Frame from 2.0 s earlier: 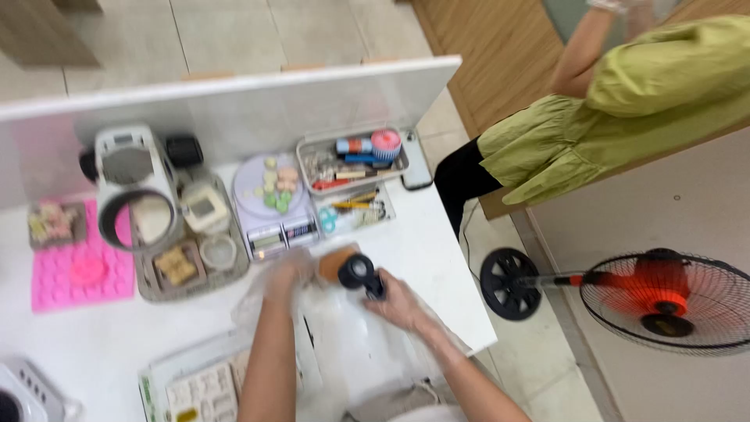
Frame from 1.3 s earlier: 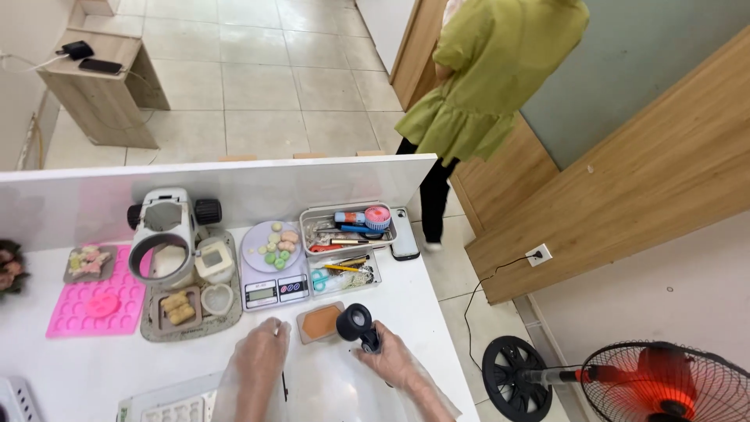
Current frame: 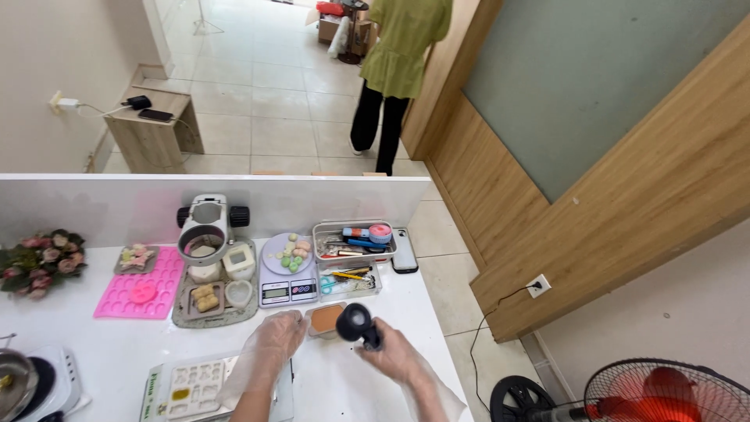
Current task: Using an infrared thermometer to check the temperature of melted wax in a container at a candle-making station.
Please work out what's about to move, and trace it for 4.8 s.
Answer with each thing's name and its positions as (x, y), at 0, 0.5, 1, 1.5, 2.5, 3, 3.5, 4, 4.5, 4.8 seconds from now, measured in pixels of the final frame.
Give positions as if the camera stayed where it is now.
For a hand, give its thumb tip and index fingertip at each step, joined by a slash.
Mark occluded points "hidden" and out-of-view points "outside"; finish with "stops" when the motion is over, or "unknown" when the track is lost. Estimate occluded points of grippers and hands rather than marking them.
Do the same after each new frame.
black handheld infrared thermometer: (360, 326) (353, 324) (348, 324) (365, 312) (382, 307) (387, 340) (366, 322) (357, 321) (353, 325) (358, 330)
left hand: (307, 318)/(298, 323) (306, 317)/(297, 320) (306, 315)/(295, 318) (298, 316)/(292, 319) (299, 312)/(293, 315) (299, 311)/(293, 315) (296, 313)/(291, 316) (300, 317)/(295, 322) (297, 323)/(290, 331) (310, 323)/(293, 338)
right hand: (359, 352)/(363, 333) (357, 348)/(365, 332) (353, 350)/(358, 334) (365, 332)/(373, 322) (383, 327)/(385, 309) (384, 361)/(387, 343) (362, 346)/(368, 321) (356, 345)/(359, 320) (352, 347)/(357, 328) (355, 351)/(362, 327)

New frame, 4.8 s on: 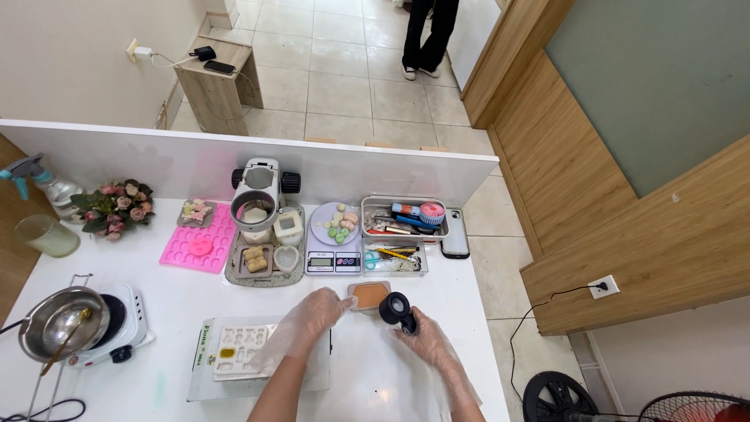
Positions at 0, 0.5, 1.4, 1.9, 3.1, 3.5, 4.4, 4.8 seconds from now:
black handheld infrared thermometer: (400, 313) (412, 294) (407, 295) (371, 295) (402, 294) (371, 297) (389, 294) (372, 299)
left hand: (353, 298)/(336, 310) (355, 318)/(342, 300) (354, 320)/(344, 302) (350, 317)/(345, 306) (349, 300)/(347, 299) stops
right hand: (395, 334)/(404, 310) (405, 311)/(418, 301) (396, 310)/(411, 304) (363, 310)/(377, 300) (387, 307)/(403, 306) (364, 318)/(376, 303) (378, 314)/(392, 305) (367, 321)/(380, 306)

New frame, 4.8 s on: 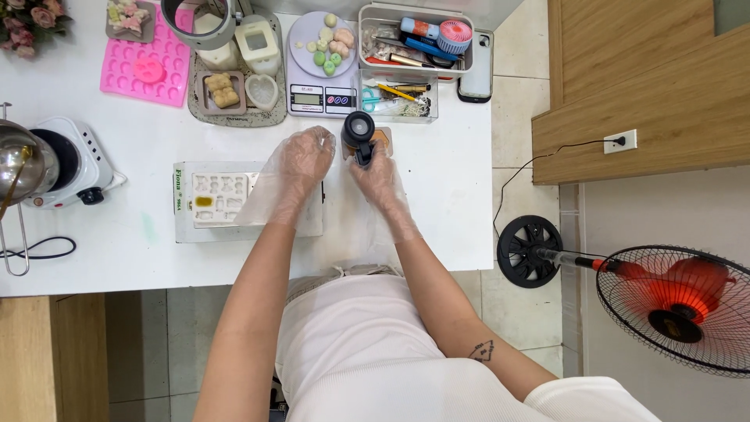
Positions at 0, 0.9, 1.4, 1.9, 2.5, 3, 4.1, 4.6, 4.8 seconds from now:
black handheld infrared thermometer: (361, 136) (374, 141) (386, 146) (381, 147) (359, 149) (409, 156) (410, 159) (377, 150) (434, 161)
right hand: (354, 162)/(370, 146) (364, 166)/(381, 150) (372, 162)/(388, 156) (371, 164)/(386, 156) (350, 167)/(363, 156) (393, 171)/(408, 166) (394, 172)/(409, 168) (364, 167)/(377, 158) (417, 167)/(426, 165)

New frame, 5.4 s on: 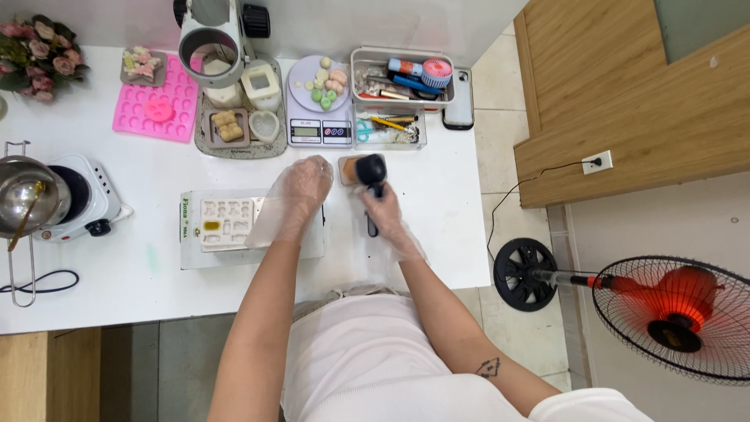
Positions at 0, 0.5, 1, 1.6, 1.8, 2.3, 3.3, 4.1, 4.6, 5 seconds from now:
black handheld infrared thermometer: (373, 177) (451, 198) (382, 172) (446, 193) (415, 181) (415, 164) (402, 170) (408, 160) (406, 163) (403, 165)
right hand: (364, 191)/(373, 186) (433, 190)/(437, 196) (368, 183)/(378, 180) (430, 188)/(434, 195) (400, 183)/(407, 188) (397, 178)/(408, 175) (389, 180)/(403, 177) (390, 173)/(399, 174) (391, 176)/(399, 177) (387, 179)/(395, 179)

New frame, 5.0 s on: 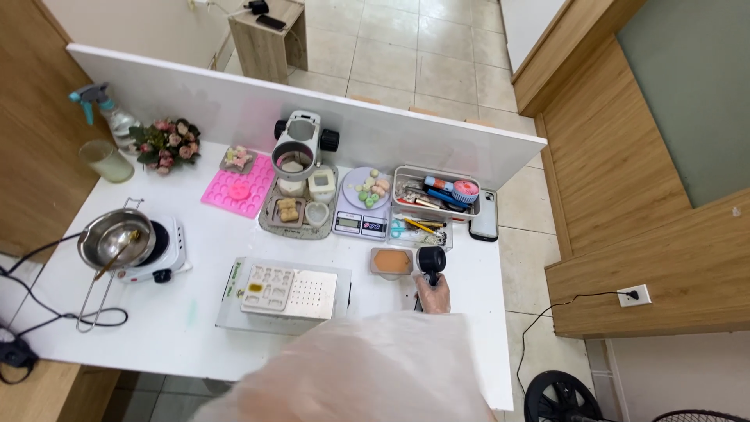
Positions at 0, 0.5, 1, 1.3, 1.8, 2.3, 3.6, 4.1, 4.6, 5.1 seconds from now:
black handheld infrared thermometer: (431, 265) (425, 265) (431, 263) (431, 264) (426, 266) (416, 264) (433, 258) (426, 261) (417, 256) (415, 259)
right hand: (416, 276)/(424, 277) (411, 275)/(420, 275) (415, 272)/(427, 272) (414, 271)/(425, 272) (411, 276)/(423, 275) (401, 274)/(411, 275) (414, 269)/(420, 265) (410, 276)/(415, 271) (406, 276)/(410, 267) (402, 280)/(406, 271)

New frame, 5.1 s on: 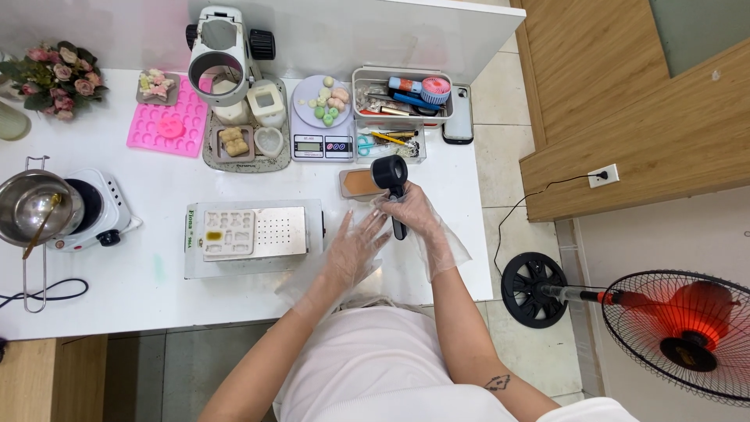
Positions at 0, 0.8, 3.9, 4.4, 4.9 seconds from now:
black handheld infrared thermometer: (391, 179) (417, 199) (423, 211) (420, 208) (413, 208)
right hand: (380, 203)/(384, 194) (404, 221)/(410, 212) (416, 233)/(422, 220) (413, 230)/(420, 217) (406, 230)/(412, 217)

